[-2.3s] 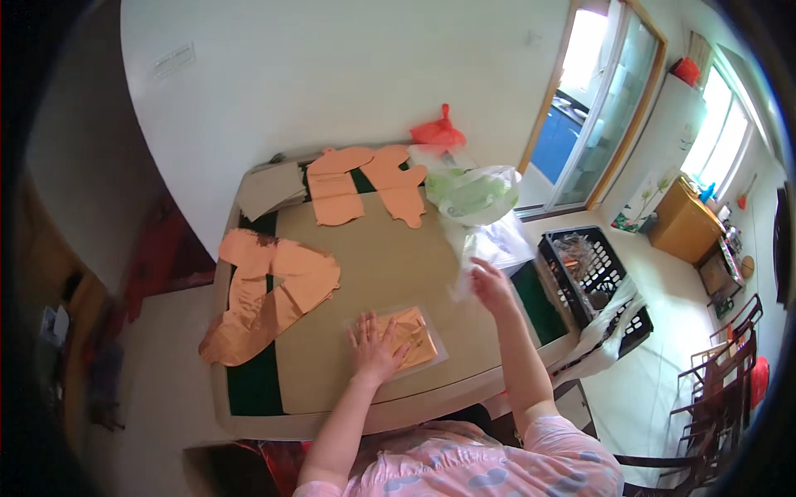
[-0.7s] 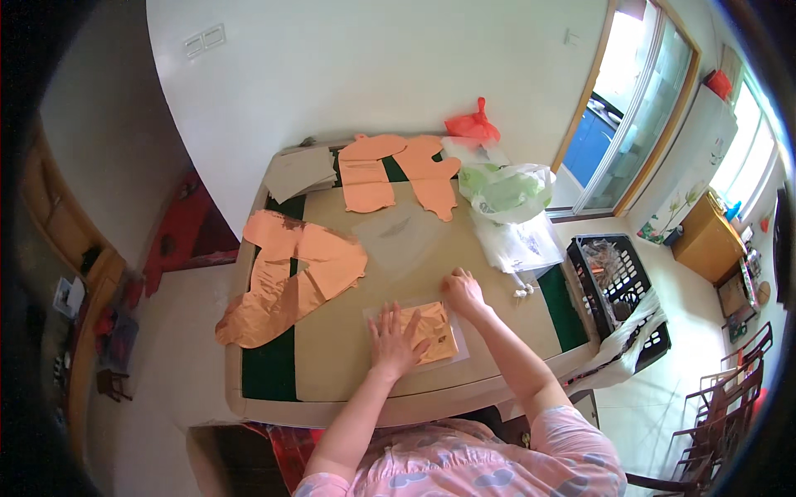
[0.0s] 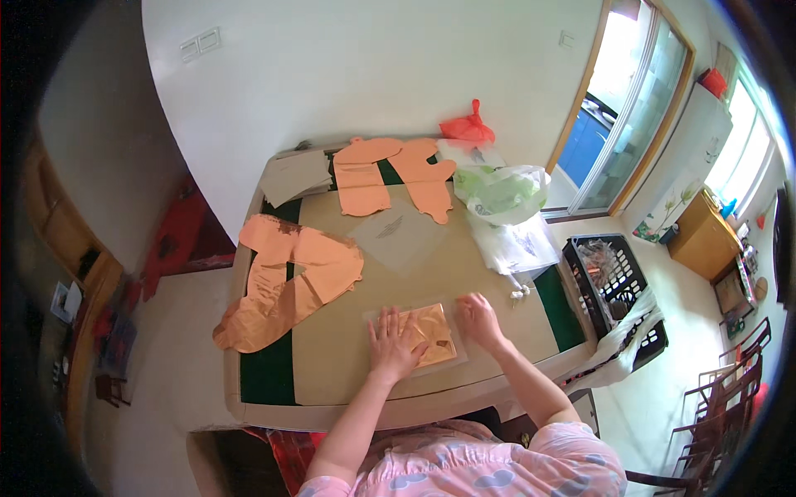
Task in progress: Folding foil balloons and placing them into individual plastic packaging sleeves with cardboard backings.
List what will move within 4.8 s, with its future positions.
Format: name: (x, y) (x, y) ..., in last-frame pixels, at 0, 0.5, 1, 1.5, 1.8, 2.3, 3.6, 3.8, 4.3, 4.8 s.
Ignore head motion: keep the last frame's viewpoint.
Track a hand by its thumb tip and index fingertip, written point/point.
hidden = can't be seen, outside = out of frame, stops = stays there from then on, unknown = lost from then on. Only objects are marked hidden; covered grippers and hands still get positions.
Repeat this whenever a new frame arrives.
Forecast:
left hand: (426, 344)/(412, 312) (422, 342)/(409, 310) (410, 342)/(400, 313) (403, 342)/(396, 313) (406, 343)/(397, 314) (421, 343)/(410, 315) unknown
right hand: (463, 310)/(459, 300) (460, 345)/(448, 331) (458, 353)/(443, 342) (455, 362)/(443, 352) (441, 312)/(438, 305) (429, 305)/(432, 299) (450, 296)/(450, 293) (452, 296)/(450, 294) (481, 338)/(481, 338) (444, 322)/(449, 301)

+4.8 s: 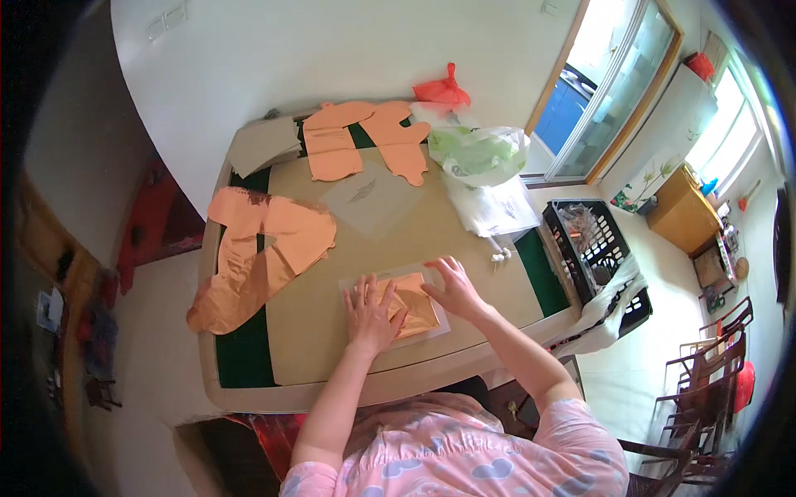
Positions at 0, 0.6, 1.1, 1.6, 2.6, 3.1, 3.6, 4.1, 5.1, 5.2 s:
folded rose-gold foil balloon with cardboard backing: (403, 307) (403, 307) (400, 309) (402, 308) (443, 297) (456, 313) (455, 305) (454, 299) (424, 313) (423, 312)
clear plastic sleeve with printed text: (371, 201) (371, 201) (371, 201) (371, 201) (372, 201) (376, 252) (375, 254) (376, 252) (388, 258) (388, 257)
left hand: (404, 311)/(392, 282) (405, 310)/(387, 277) (392, 299)/(374, 265) (390, 300)/(377, 267) (389, 254)/(384, 233) (374, 305)/(375, 287) (378, 275)/(376, 276) (378, 272)/(379, 265) (389, 279)/(388, 278) (389, 280)/(388, 279)
right hand: (425, 288)/(429, 266) (411, 284)/(414, 261) (411, 280)/(411, 259) (414, 272)/(431, 240) (465, 295)/(471, 275) (477, 309)/(480, 284) (475, 301)/(479, 274) (471, 297)/(479, 267) (440, 306)/(451, 266) (440, 305)/(451, 266)

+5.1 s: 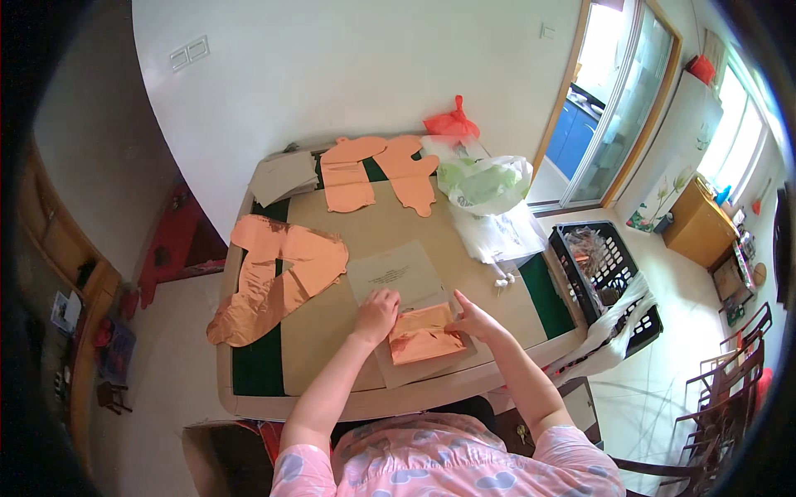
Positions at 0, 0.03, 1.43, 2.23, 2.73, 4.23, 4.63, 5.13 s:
folded rose-gold foil balloon with cardboard backing: (425, 334) (425, 334) (422, 334) (417, 335) hidden (416, 319) (422, 328) (421, 328)
left hand: (395, 303)/(394, 302) (395, 304)/(394, 303) (395, 310)/(396, 307) (396, 310)/(394, 308) (397, 312)/(398, 309) (382, 352)/(384, 338) (385, 369)/(386, 357) (394, 385)/(392, 380)
right hand: (444, 329)/(456, 291) (443, 328)/(455, 291) (449, 388)/(431, 377) (432, 359)/(424, 332) unknown

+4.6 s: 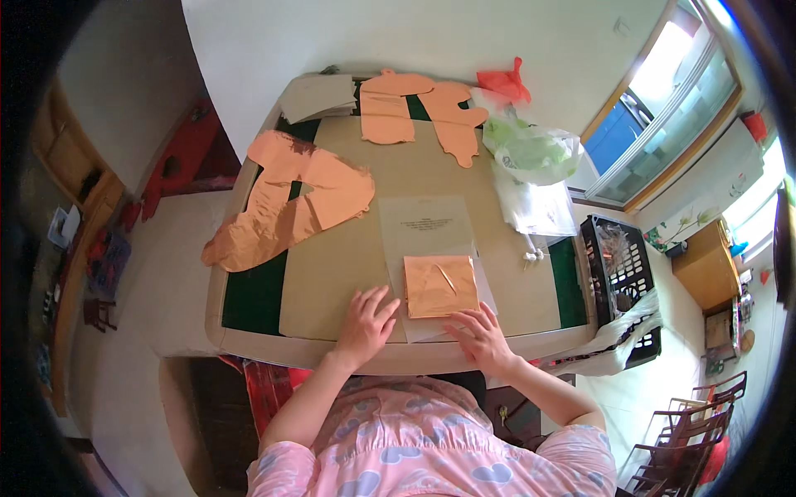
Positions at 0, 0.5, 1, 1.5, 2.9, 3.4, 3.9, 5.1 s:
folded rose-gold foil balloon with cardboard backing: (440, 286) (439, 286) (442, 284) (440, 285) (431, 289) (417, 283) (416, 281) (423, 284)
clear plastic sleeve with printed text: (427, 239) (427, 239) (427, 239) (427, 239) (414, 249) (402, 251) (405, 252) (419, 263)
left hand: (392, 323)/(396, 310) (398, 342)/(397, 336) (403, 337)/(403, 331) (399, 338)/(398, 335) (366, 273)/(399, 261) (397, 286)/(404, 274) (399, 290)/(407, 283) (386, 290)/(391, 279)
right hand: (461, 348)/(442, 326) (461, 343)/(449, 327) (460, 348)/(447, 327) (455, 346)/(444, 329) (440, 331)/(428, 302) (428, 326)/(415, 296) (421, 325)/(409, 294) (425, 335)/(411, 311)

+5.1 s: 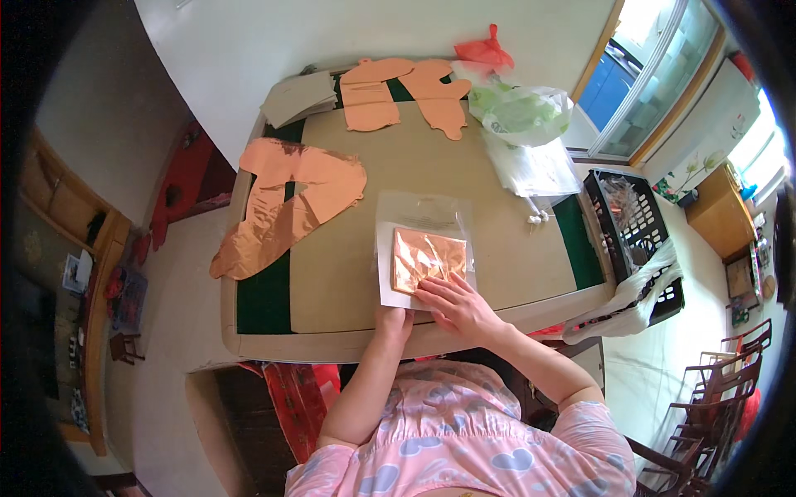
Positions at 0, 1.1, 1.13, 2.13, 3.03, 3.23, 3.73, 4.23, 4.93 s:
folded rose-gold foil balloon with cardboard backing: (428, 262) (432, 241) (429, 240) (424, 239) (423, 236) (424, 238) (422, 238) (423, 239) (428, 242)
left hand: (392, 273)/(397, 262) (420, 295)/(427, 294) (419, 299)/(425, 298) (449, 319)/(451, 293) (448, 316)/(448, 292) (449, 316)/(449, 293) (446, 315)/(447, 293) (442, 318)/(445, 294) (440, 318)/(440, 294)
right hand: (437, 314)/(418, 291) (427, 288)/(421, 271) (427, 289)/(421, 272) (476, 294)/(467, 271) (469, 289)/(461, 268) (468, 292)/(462, 270) (468, 293)/(465, 262) (463, 294)/(452, 269) (586, 237)/(591, 237)

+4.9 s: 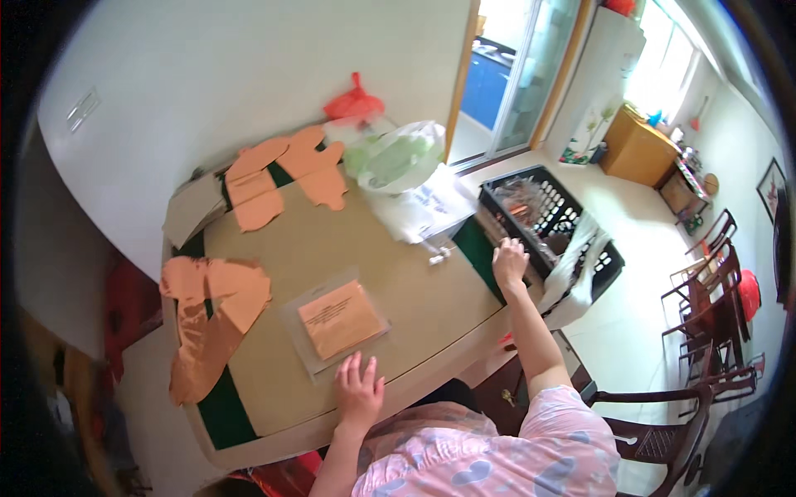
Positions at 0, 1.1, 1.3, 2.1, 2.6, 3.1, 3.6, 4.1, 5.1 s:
right hand: (497, 249)/(503, 246) (400, 335)/(398, 324) (412, 347)/(401, 338) (358, 353)/(336, 340) (397, 320)/(402, 316) (392, 329)/(396, 332) (402, 325)/(406, 329) (403, 326)/(407, 330) (416, 340)/(416, 334)

